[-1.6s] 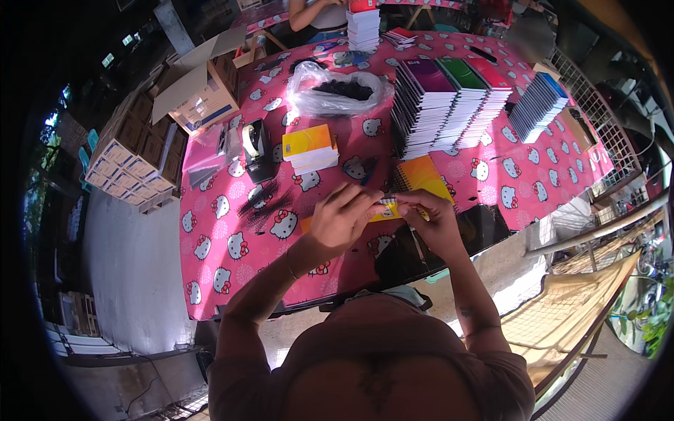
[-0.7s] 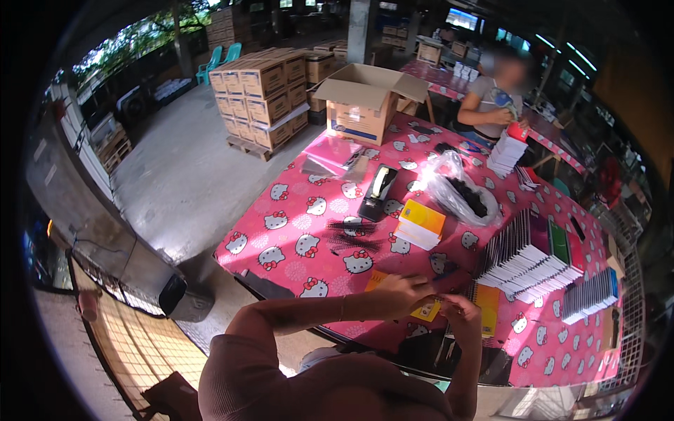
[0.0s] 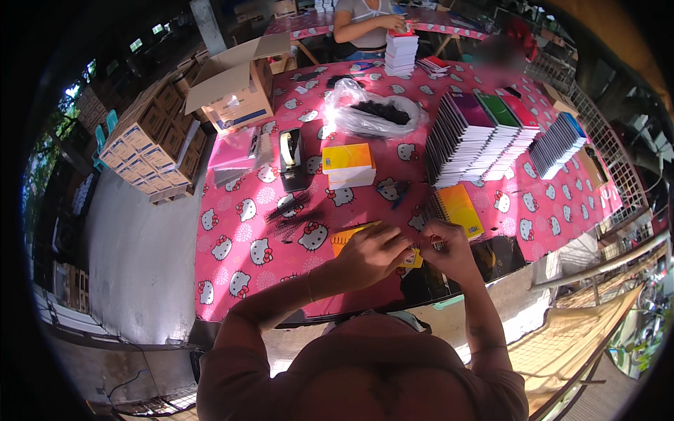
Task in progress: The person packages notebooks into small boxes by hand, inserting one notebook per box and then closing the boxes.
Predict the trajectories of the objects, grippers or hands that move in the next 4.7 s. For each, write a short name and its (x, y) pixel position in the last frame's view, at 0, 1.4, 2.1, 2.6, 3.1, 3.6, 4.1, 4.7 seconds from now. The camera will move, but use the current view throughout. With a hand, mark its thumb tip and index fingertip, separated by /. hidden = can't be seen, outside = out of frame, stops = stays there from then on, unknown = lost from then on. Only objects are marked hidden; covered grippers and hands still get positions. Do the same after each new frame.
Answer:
yellow spiral notebook: (379, 248) (457, 213) (459, 204) (463, 209) stops
yellow spiral notebook: (340, 244) (340, 244) (370, 237) (365, 233) stops
black spiral coil: hidden hidden hidden (304, 216) (318, 225) (320, 229) (319, 227) (326, 224)
left hand: (406, 254)/(410, 242) (453, 187)/(449, 175) (359, 254)/(363, 242) (326, 218)/(321, 205) (328, 232)/(323, 225) (331, 232)/(331, 223) (329, 227)/(326, 226) (337, 230)/(339, 219)
right hand: (423, 246)/(424, 240) (483, 230)/(491, 220) (435, 235)/(441, 222) (377, 243)/(380, 234) (373, 241)/(373, 233) (372, 238)/(369, 227) stops

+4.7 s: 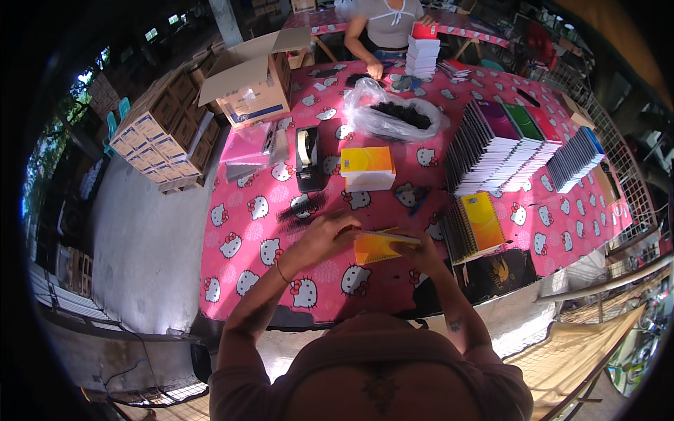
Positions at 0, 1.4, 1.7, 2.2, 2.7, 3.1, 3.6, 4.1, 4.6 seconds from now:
yellow spiral notebook: (384, 244) (404, 239) (409, 243) (403, 236) (390, 243) (380, 252) (375, 246) (377, 241) (382, 245)
left hand: (354, 236)/(356, 225) (391, 252)/(372, 208) (394, 235)/(375, 184) (397, 230)/(384, 186) (390, 251)/(389, 236) (380, 255)/(379, 241) (380, 248)/(376, 236) (387, 242)/(378, 209) (387, 250)/(387, 220)
right hand: (391, 247)/(386, 234) (381, 242)/(380, 223) (380, 247)/(380, 224) (383, 243)/(391, 211) (384, 248)/(385, 224) (381, 254)/(381, 242) (390, 246)/(389, 240) (393, 241)/(389, 231) (402, 242)/(401, 233)

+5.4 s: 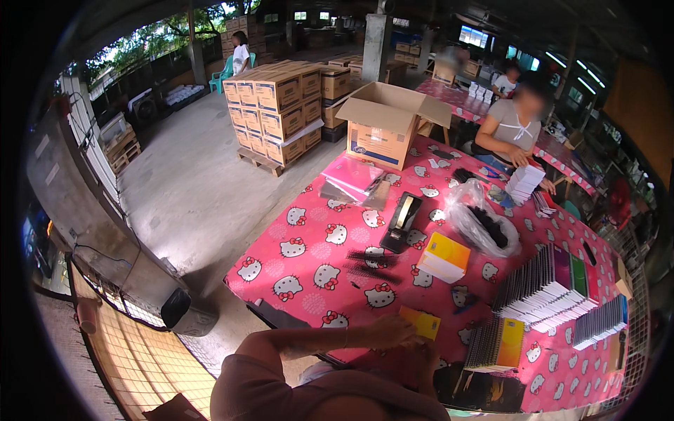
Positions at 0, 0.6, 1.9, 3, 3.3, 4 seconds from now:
yellow spiral notebook: (413, 339) (410, 338) (447, 328) (485, 366) (508, 341) (506, 340)
left hand: (408, 340)/(408, 334) (404, 338)/(409, 333) (448, 338)/(467, 315) (488, 361)/(501, 355) (485, 345)/(498, 346) (514, 316)/(503, 314)
right hand: (414, 344)/(417, 339) (414, 344)/(418, 338) (445, 333)/(447, 328) (499, 362)/(504, 362) (492, 366)/(519, 346) (490, 349)/(501, 344)

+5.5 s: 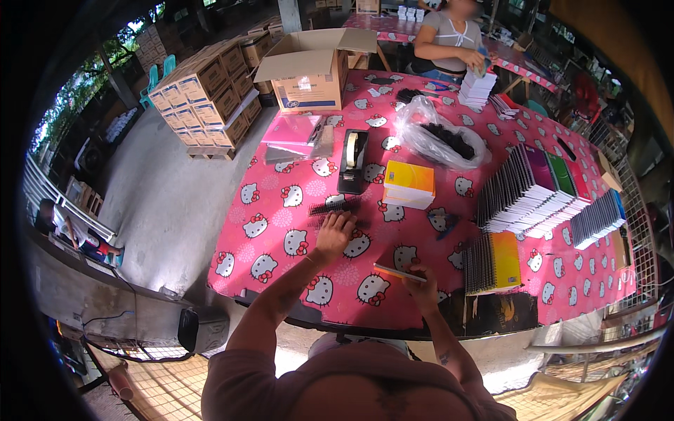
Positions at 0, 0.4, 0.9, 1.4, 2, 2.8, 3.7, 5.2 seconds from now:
yellow spiral notebook: (399, 273) (396, 270) (398, 269) (398, 267) (405, 258) (406, 251) (423, 253) (547, 270)
black spiral coil: (337, 222) (352, 246) (354, 255) (349, 245) (374, 239) hidden hidden hidden
left hand: (351, 228)/(354, 216) (361, 254)/(360, 244) (367, 259)/(368, 251) (371, 260)/(373, 244) (397, 280)/(390, 242) (405, 280)/(412, 245) (436, 289)/(442, 240) (543, 246)/(552, 228)
right hand: (405, 277)/(410, 268) (402, 274)/(402, 267) (405, 270)/(406, 259) (407, 268)/(405, 260) (417, 259)/(419, 250) (414, 259)/(415, 246) (426, 255)/(453, 220) (536, 276)/(534, 252)

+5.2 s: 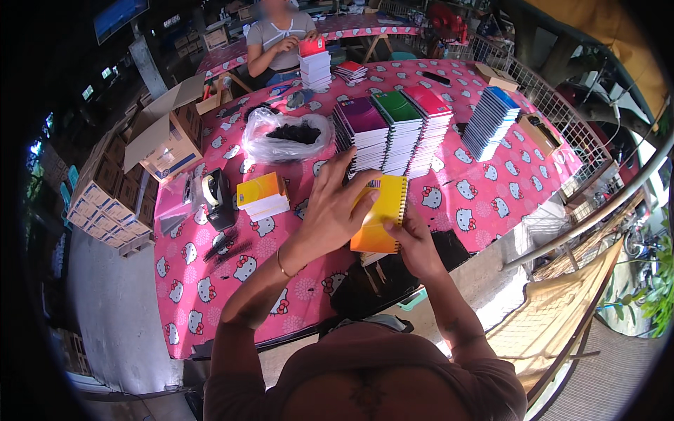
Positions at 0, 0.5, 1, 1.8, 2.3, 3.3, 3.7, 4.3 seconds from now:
yellow spiral notebook: (379, 214) (368, 218) stops
stack of unbound yellow notebooks: (260, 189) (260, 189) (253, 194) (256, 196) (253, 200) (258, 215) (277, 250) (290, 276)
left hand: (373, 190)/(372, 167) (354, 204)/(351, 194) (232, 195)/(229, 195) (239, 196)/(243, 198) (237, 201)/(241, 200) (241, 223)/(242, 220) (272, 262)/(274, 255) (283, 293)/(269, 257)
right hand: (391, 221)/(384, 197) (381, 218)/(384, 201) (273, 226)/(287, 202) (272, 218)/(280, 198) (276, 223)/(277, 208) (288, 211)/(284, 210) (291, 262)/(290, 256) (300, 290)/(303, 249)

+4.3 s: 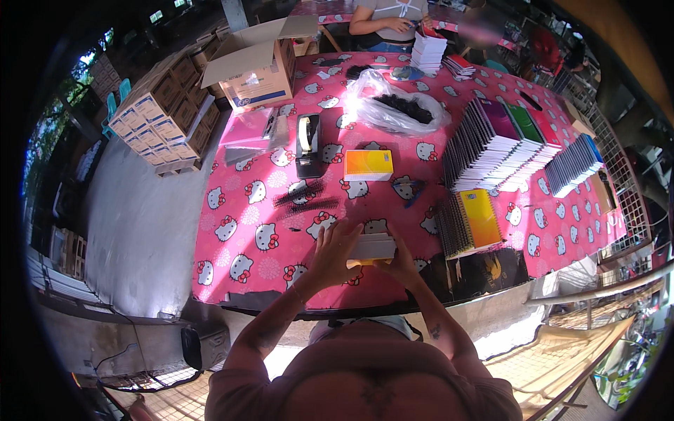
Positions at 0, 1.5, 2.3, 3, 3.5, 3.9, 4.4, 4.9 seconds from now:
stack of unbound yellow notebooks: (369, 248) (364, 247) (373, 152) (374, 194) (376, 211) (373, 220) stops
stack of unbound yellow notebooks: (369, 164) (369, 164) (373, 173) (378, 215) (384, 229) (373, 230) stops
unbound yellow notebook: hidden hidden (373, 149) (374, 193) (376, 208) stops
black spiral coil: hidden hidden hidden hidden hidden hidden (301, 205) (319, 207)
left hand: (356, 264)/(358, 224) (354, 260)/(334, 233) (362, 156)/(350, 161) (361, 201)/(358, 196) (371, 230)/(376, 219) (351, 182)/(347, 174) (317, 205)/(314, 193) (333, 205)/(332, 195)
right hand: (374, 266)/(391, 225) (379, 252)/(386, 228) (387, 149)/(385, 155) (387, 197)/(388, 193) (424, 202)/(420, 190) (386, 204)/(394, 185) (383, 208)/(380, 196) (384, 207)/(379, 197)

